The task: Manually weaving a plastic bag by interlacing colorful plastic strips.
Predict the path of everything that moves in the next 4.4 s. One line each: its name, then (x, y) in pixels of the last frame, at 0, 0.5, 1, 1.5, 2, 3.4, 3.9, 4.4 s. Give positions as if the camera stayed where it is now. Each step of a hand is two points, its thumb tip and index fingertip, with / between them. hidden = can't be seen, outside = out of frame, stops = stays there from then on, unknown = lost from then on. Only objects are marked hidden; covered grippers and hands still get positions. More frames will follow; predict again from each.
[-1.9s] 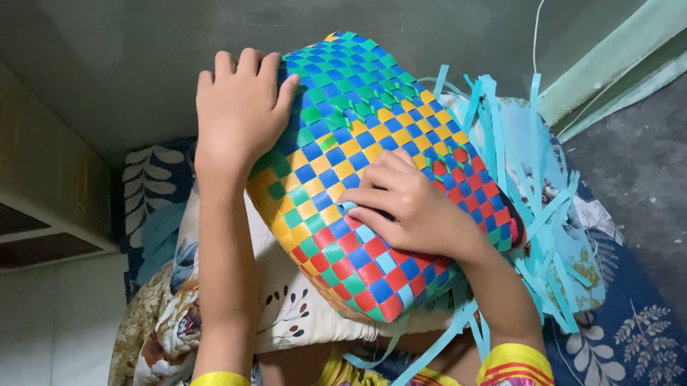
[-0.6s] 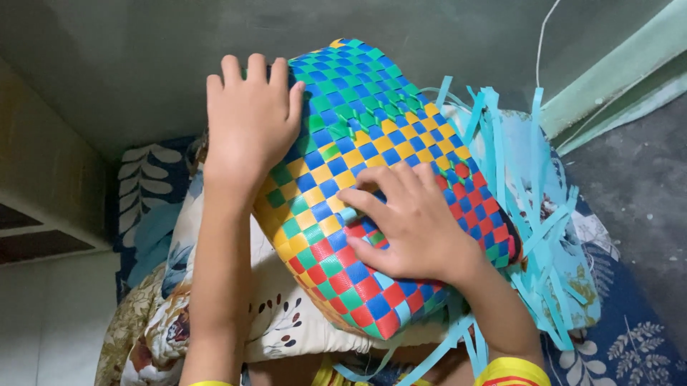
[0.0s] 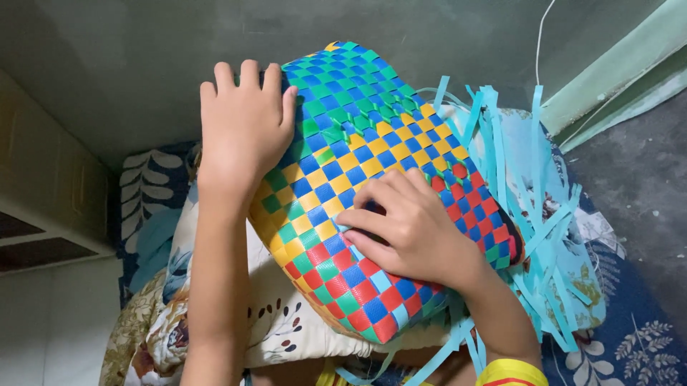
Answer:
light blue plastic weaving strip: (352, 244) (344, 224) (355, 245) (342, 219) (341, 230) (347, 190) (338, 189) (344, 193)
left hand: (294, 87)/(271, 72) (294, 88)/(271, 73) (291, 89)/(269, 76) (287, 89)/(268, 77) (282, 90)/(262, 84) (301, 94)/(273, 87) stops
right hand: (343, 228)/(343, 223) (344, 232)/(333, 203) (346, 221)/(341, 219) (347, 221)/(329, 191) (334, 205)/(329, 189) (338, 156)/(348, 155) (332, 197)/(329, 169) (331, 212)/(328, 169)

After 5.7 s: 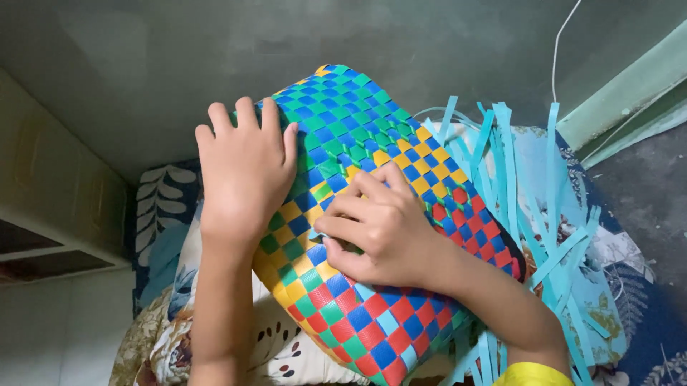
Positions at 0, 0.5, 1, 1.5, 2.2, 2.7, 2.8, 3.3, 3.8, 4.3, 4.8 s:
multicolored woven plastic bag: (371, 225) (371, 226) (369, 224) (372, 223) (372, 223) (369, 225) (369, 227) (368, 224) (362, 215) (359, 208) (353, 218)
light blue plastic weaving strip: (321, 238) (319, 234) (328, 219) (334, 236) (327, 267) (333, 275) (329, 268) (336, 249) (324, 230) (327, 226) (320, 229)
left hand: (293, 123)/(264, 114) (296, 123)/(264, 106) (296, 122)/(264, 114) (293, 122)/(265, 114) (291, 124)/(263, 108) (286, 126)/(259, 125) (285, 126)/(258, 128) (284, 132)/(259, 126) (418, 272)/(419, 270) (409, 282)/(413, 279) (435, 313)/(456, 308)
right hand: (323, 227)/(318, 230) (334, 231)/(325, 227) (320, 224)/(319, 201) (331, 234)/(327, 226) (333, 232)/(339, 244) (328, 226)/(329, 231) (328, 220)/(319, 220) (335, 217)/(317, 203) (326, 237)/(311, 203) (329, 238)/(317, 207) (326, 238)/(312, 210)

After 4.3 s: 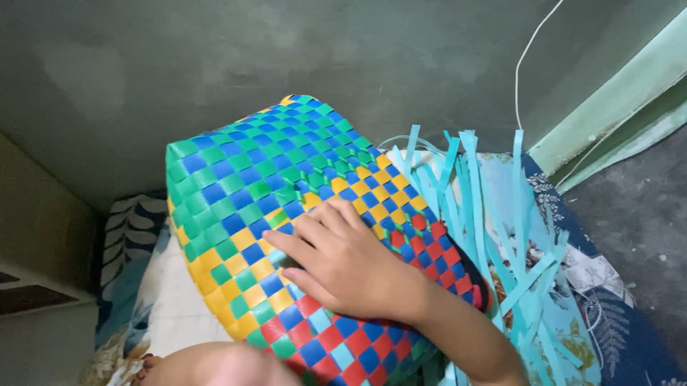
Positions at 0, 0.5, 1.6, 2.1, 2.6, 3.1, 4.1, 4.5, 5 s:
multicolored woven plastic bag: (313, 240) (308, 250) (306, 247) (300, 252) (294, 252) (295, 256) (308, 250) (311, 251) (316, 255)
light blue plastic weaving strip: (279, 259) (280, 259) (289, 270) (289, 268) (287, 279) (285, 275) (280, 270) (285, 264) (279, 259)
left hand: (381, 316)/(386, 311) (386, 353)/(409, 346) (143, 116)/outside (61, 157)/outside (89, 168)/outside (152, 113)/(189, 76) (262, 148)/(271, 125) (241, 153)/(273, 125) (240, 152)/(271, 127)
right hand: (282, 273)/(269, 239) (280, 272)/(265, 243) (280, 272)/(276, 257) (278, 270)/(273, 256) (281, 271)/(260, 260) (291, 263)/(260, 269) (262, 269)/(251, 260) (270, 254)/(260, 254) (259, 248)/(253, 247)

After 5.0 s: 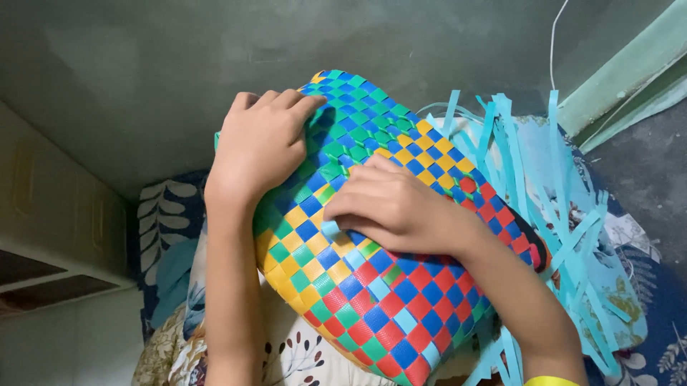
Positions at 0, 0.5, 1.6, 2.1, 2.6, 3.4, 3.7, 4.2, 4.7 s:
light blue plastic weaving strip: (334, 232) (342, 256) (346, 281) (295, 226) (298, 223) (314, 231) (314, 229) (329, 245) (334, 253)
left hand: (293, 126)/(320, 98) (296, 122)/(314, 96) (281, 117)/(260, 134) (279, 118)/(265, 122) (295, 122)/(271, 121) (305, 122)/(280, 118) (302, 117)/(276, 127) stops
right hand: (335, 220)/(328, 219) (374, 278)/(365, 249) outside/(486, 382) (306, 259)/(287, 209) (306, 241)/(313, 227) (325, 239)/(319, 224) (328, 244)/(315, 218) (357, 240)/(331, 248) (341, 233)/(325, 244)

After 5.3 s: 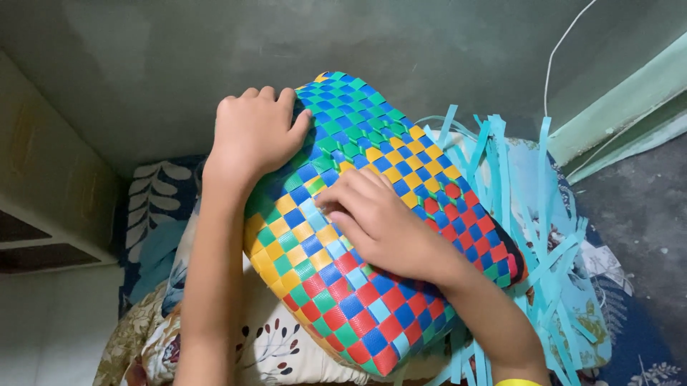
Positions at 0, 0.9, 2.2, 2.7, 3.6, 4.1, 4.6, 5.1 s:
light blue plastic weaving strip: (319, 222) (306, 248) (301, 242) (307, 221) (315, 218) (317, 230) (321, 257) (326, 242)
right hand: (329, 213)/(318, 210) (307, 236)/(308, 221) (302, 231)/(315, 213) (316, 228)/(310, 202) (323, 219)/(310, 202) (315, 222)/(304, 207) (329, 217)/(323, 227) (317, 220)/(309, 206)

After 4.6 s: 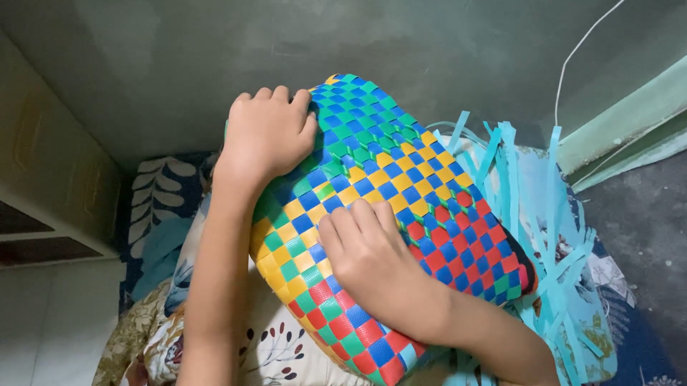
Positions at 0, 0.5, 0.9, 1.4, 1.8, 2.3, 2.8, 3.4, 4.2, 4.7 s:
multicolored woven plastic bag: (378, 227) (375, 224) (375, 224) (375, 223) (376, 224) (381, 221) (381, 226) (380, 227) (367, 224) (364, 215)
light blue plastic weaving strip: (327, 263) (333, 248) (336, 255) (341, 256) (343, 255) (341, 253) (340, 259) (327, 250) (350, 286) (350, 286)
left hand: (314, 111)/(300, 107) (317, 111)/(300, 105) (315, 110)/(302, 104) (315, 109)/(299, 108) (316, 110)/(300, 107) (316, 108)/(301, 105) (321, 110)/(303, 102) (318, 112)/(297, 107) (314, 114)/(295, 104) (311, 106)/(285, 103)
right hand: (341, 226)/(334, 235) (329, 227)/(320, 213) (346, 223)/(326, 221) (323, 230)/(320, 221) (330, 229)/(329, 234) (343, 213)/(328, 221) (324, 250)/(331, 233) (313, 257)/(321, 254) unknown

